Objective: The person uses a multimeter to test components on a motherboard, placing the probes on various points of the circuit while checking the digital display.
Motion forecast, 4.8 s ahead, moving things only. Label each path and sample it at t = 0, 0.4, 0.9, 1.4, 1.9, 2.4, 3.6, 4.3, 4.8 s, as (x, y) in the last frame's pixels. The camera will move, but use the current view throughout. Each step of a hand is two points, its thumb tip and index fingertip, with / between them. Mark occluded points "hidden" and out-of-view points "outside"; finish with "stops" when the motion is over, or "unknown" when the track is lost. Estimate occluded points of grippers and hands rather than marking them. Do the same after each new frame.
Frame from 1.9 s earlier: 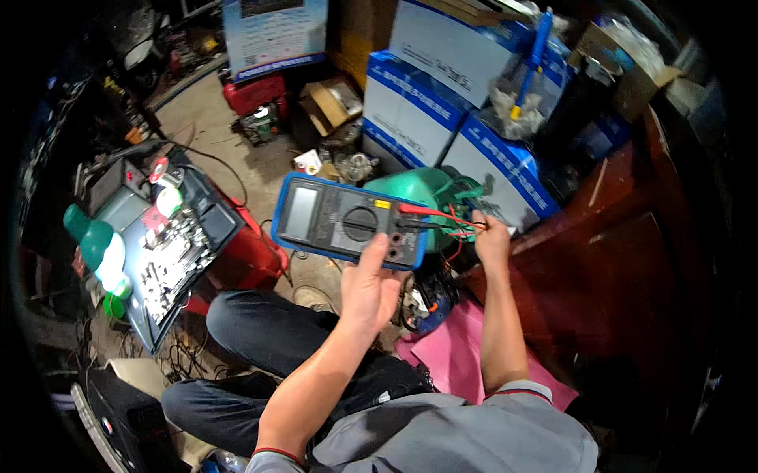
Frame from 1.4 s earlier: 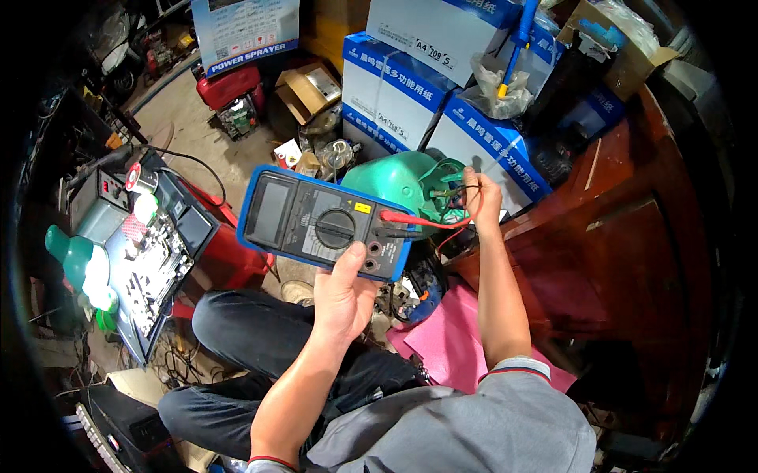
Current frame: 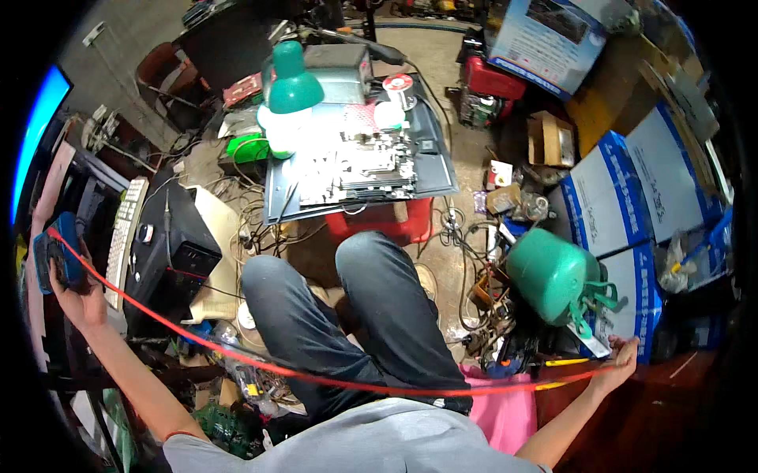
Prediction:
blue digital multimeter: (62, 254) (123, 285) (297, 302) (325, 280) (319, 286) (312, 265) stops
yellow probe with red lead: (552, 384) (643, 313) (580, 251) (510, 266) (454, 271) (436, 271) (425, 261) (402, 258) (395, 256)
yellow probe with black lead: (566, 362) (641, 321) hidden hidden hidden hidden hidden hidden hidden
left hand: (59, 264)/(64, 241) (126, 308)/(133, 289) (298, 332)/(310, 317) (329, 303)/(322, 293) (312, 296)/(307, 288) (307, 284)/(294, 271) (312, 285)/(301, 266) (311, 290)/(296, 263) (310, 291)/(294, 263)
right hand: (638, 342)/(619, 341) (682, 333)/(662, 334) (638, 211)/(625, 223) (572, 195)/(558, 218) (514, 188)/(497, 213) (495, 186)/(475, 210) (483, 185)/(462, 205) (463, 184)/(439, 203) (457, 186)/(431, 205)

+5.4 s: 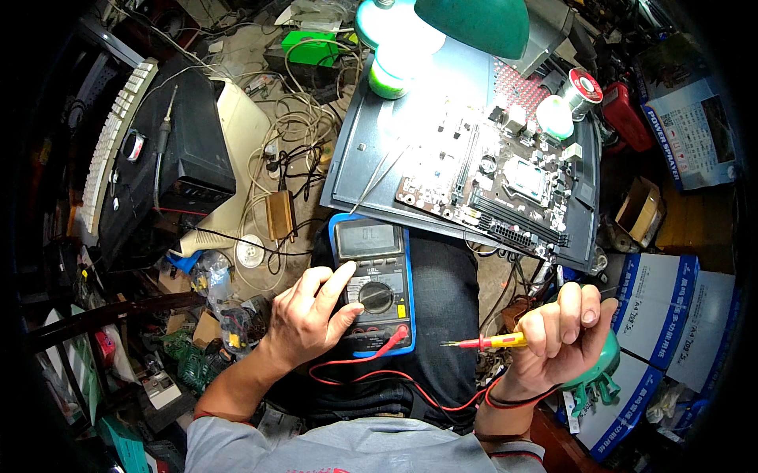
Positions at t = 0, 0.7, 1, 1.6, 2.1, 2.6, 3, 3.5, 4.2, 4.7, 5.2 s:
yellow probe with red lead: (507, 341) (484, 355) (472, 362) (327, 166) (346, 157) (351, 157) (353, 157) (355, 156) (362, 152) stops
yellow probe with black lead: hidden hidden hidden (537, 235) (509, 219) (503, 216) (503, 215) (504, 214) (510, 209) stops
left hand: (361, 308)/(350, 266) (436, 361)/(447, 328) (428, 354)/(424, 339) (388, 178)/(389, 161) (392, 170)/(388, 152) (395, 172)/(392, 155) (390, 172)/(393, 155) (394, 172)/(396, 155) (405, 171)/(402, 157) stops
right hand: (614, 298)/(589, 320) (508, 383)/(482, 372) (425, 385)/(438, 312) (500, 227)/(510, 210) (480, 202)/(486, 194) (474, 199)/(479, 192) unknown

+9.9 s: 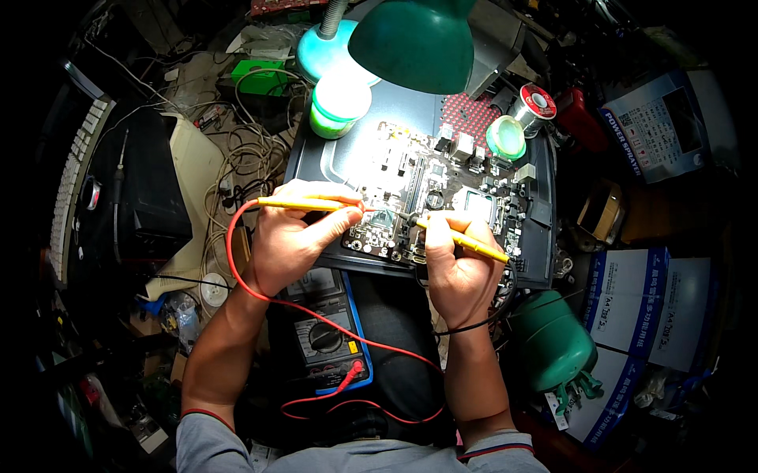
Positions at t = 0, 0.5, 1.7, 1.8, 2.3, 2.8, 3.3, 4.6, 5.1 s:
right hand: (430, 223)/(438, 220) (432, 223)/(436, 219) (432, 222)/(435, 219) (432, 222)/(436, 219) (435, 220)/(437, 218) (443, 215)/(441, 215) (444, 213)/(439, 213) (445, 220)/(446, 220) (440, 220)/(443, 223)

